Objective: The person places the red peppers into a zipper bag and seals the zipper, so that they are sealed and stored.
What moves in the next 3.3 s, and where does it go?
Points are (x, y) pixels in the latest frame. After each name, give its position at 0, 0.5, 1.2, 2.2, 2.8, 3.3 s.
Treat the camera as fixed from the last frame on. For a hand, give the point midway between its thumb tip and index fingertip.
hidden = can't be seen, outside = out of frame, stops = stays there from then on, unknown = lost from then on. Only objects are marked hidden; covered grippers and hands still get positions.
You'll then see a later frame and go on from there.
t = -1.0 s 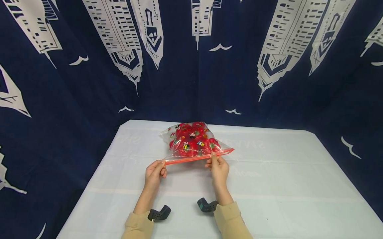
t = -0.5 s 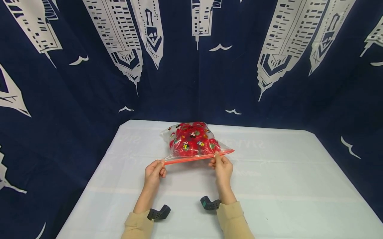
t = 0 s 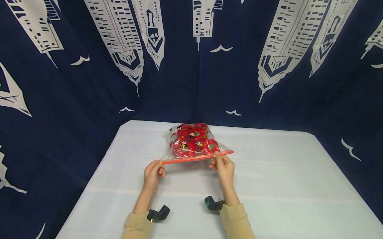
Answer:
left hand: (166, 164) (169, 165) (174, 166) (174, 166) (172, 165) (170, 165)
right hand: (219, 156) (214, 161) (220, 156) (227, 156) (234, 156) (233, 165)

